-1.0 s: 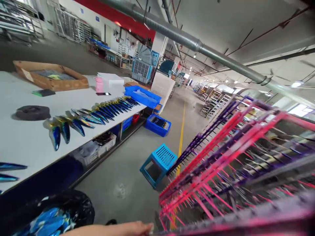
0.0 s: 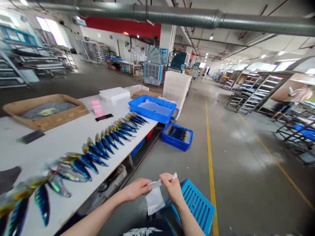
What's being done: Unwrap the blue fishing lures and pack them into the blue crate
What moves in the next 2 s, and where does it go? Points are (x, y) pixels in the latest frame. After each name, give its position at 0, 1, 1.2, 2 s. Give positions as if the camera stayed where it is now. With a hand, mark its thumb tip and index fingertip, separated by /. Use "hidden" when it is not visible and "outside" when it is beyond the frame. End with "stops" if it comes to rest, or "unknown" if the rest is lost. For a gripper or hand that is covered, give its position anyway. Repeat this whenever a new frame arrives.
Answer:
white paper slip: (155, 198) (169, 100) (169, 101) (167, 103)
left hand: (152, 188)/(147, 192) (165, 99)/(165, 100) stops
right hand: (162, 177)/(160, 175) (174, 101)/(174, 102) (174, 101)/(174, 102) (176, 100)/(176, 100)

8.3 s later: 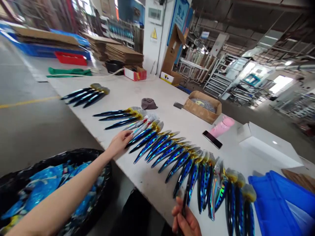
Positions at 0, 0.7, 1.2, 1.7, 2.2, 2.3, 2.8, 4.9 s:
small craft knife: hidden (259, 231) outside outside outside outside outside outside
blue and gold fishing lure: (249, 211) (249, 211) outside (211, 219) (186, 209) (185, 210) (188, 220) (233, 233)
left hand: (134, 138)/(135, 135) (215, 232)/outside outside outside/(221, 228) outside/(192, 210) outside/(190, 208) outside/(197, 218) outside/(240, 226)

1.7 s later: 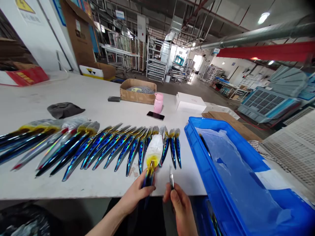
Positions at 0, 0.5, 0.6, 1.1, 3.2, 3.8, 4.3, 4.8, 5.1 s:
small craft knife: (172, 181) (139, 192) (137, 196) (140, 190) (203, 188) (197, 177) (201, 185) (201, 186) (187, 186)
blue and gold fishing lure: (151, 169) (128, 178) (127, 179) (130, 183) (169, 166) (191, 166) (194, 170) stops
blue and gold fishing lure: (178, 147) (178, 147) (178, 147) (178, 147) (178, 147) (178, 147) (177, 139) (176, 146) (151, 166)
left hand: (153, 186)/(156, 169) (128, 192)/(131, 174) (128, 193)/(130, 174) (132, 194)/(136, 176) (174, 172)/(170, 159) (184, 157)/(181, 147) (185, 154)/(182, 146) (179, 150)/(178, 150) (149, 173)/(155, 168)
right hand: (173, 190)/(165, 190) (138, 201)/(132, 200) (131, 207)/(130, 206) (139, 200)/(132, 203) (201, 197)/(197, 190) (194, 181)/(196, 174) (200, 186)/(201, 181) (199, 195)/(197, 187) (185, 193)/(178, 188)

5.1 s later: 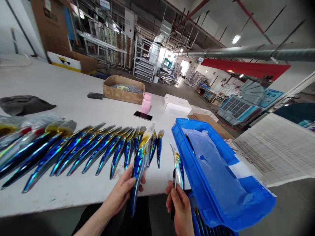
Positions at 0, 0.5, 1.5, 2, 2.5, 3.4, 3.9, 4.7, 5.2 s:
small craft knife: (174, 182) (146, 185) (194, 175) (196, 183) (180, 189) (148, 187) (198, 166) (168, 179) (207, 171)
blue and gold fishing lure: (140, 165) (132, 178) (168, 161) (176, 167) stops
blue and gold fishing lure: (159, 148) (159, 148) (159, 148) (159, 148) (162, 149) (137, 176) (141, 197) (149, 187) (147, 178)
left hand: (138, 172)/(143, 167) (131, 187)/(131, 171) (169, 175)/(164, 158) (168, 158)/(168, 149) (162, 154)/(156, 143) (134, 186)/(136, 169) (134, 205)/(141, 186) (141, 198)/(143, 180) (135, 196)/(139, 173)
right hand: (172, 187)/(166, 184) (146, 192)/(137, 196) (193, 181)/(188, 178) (195, 190)/(189, 187) (180, 197)/(172, 195) (149, 195)/(140, 198) (192, 174)/(187, 172) (166, 185)/(157, 191) (207, 178)/(202, 176)

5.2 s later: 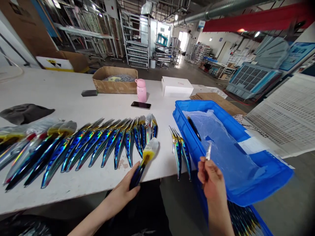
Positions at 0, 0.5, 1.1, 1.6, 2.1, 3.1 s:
small craft knife: (208, 154) (198, 169) (184, 177) (173, 171) (165, 169) (170, 157)
blue and gold fishing lure: (140, 169) (173, 156) (162, 155) stops
blue and gold fishing lure: (155, 128) (155, 128) (160, 128) (151, 136) (124, 155) (128, 196)
left hand: (137, 184)/(139, 162) (175, 155)/(170, 142) (160, 137)/(159, 130) (155, 135)/(152, 124) (140, 158)/(134, 139) (129, 202)/(137, 181)
right hand: (207, 161)/(203, 159) (198, 178)/(193, 174) (185, 185)/(177, 183) (173, 179)/(167, 177) (166, 162)/(163, 163) (170, 162)/(165, 164)

